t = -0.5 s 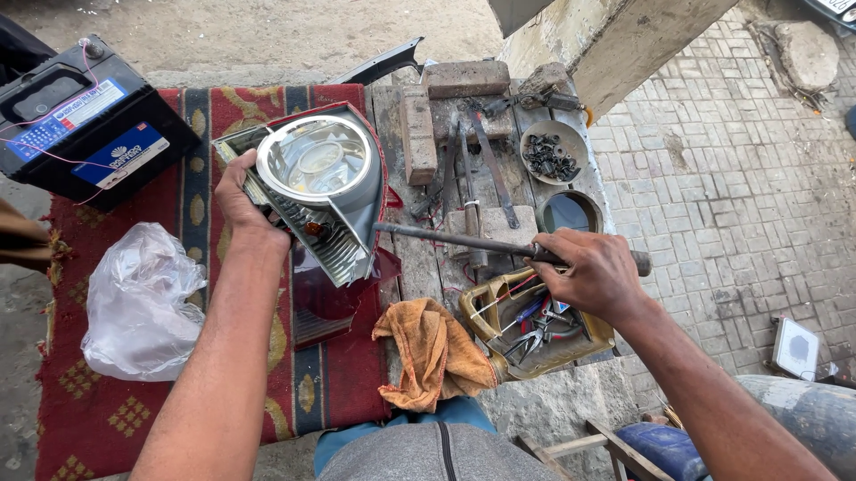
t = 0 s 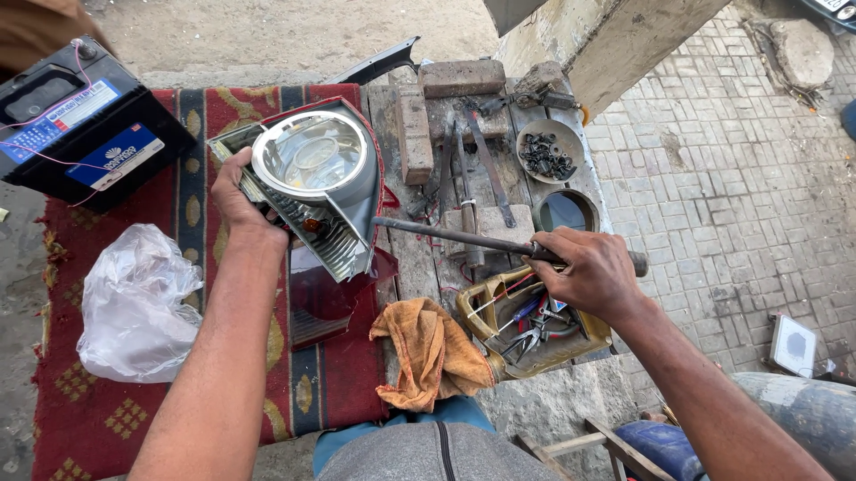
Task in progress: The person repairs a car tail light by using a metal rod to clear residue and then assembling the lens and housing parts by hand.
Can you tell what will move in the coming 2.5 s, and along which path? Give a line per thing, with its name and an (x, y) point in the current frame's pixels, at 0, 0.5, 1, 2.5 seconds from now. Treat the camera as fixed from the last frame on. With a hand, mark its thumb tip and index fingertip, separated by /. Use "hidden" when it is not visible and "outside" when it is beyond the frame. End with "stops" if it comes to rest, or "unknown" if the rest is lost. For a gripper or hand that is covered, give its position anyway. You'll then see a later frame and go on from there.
tail light housing with round chrome reflector: (306, 184) (311, 186) (316, 190) (350, 210)
long metal rod with handle: (510, 246) (513, 245) (513, 242) (485, 213)
left hand: (254, 143)/(268, 150) (261, 152)/(274, 149) (269, 147)/(287, 144) (305, 159)/(314, 158)
right hand: (533, 263)/(531, 244) (538, 263)/(537, 243) (537, 263)/(536, 241) (502, 202)/(508, 192)

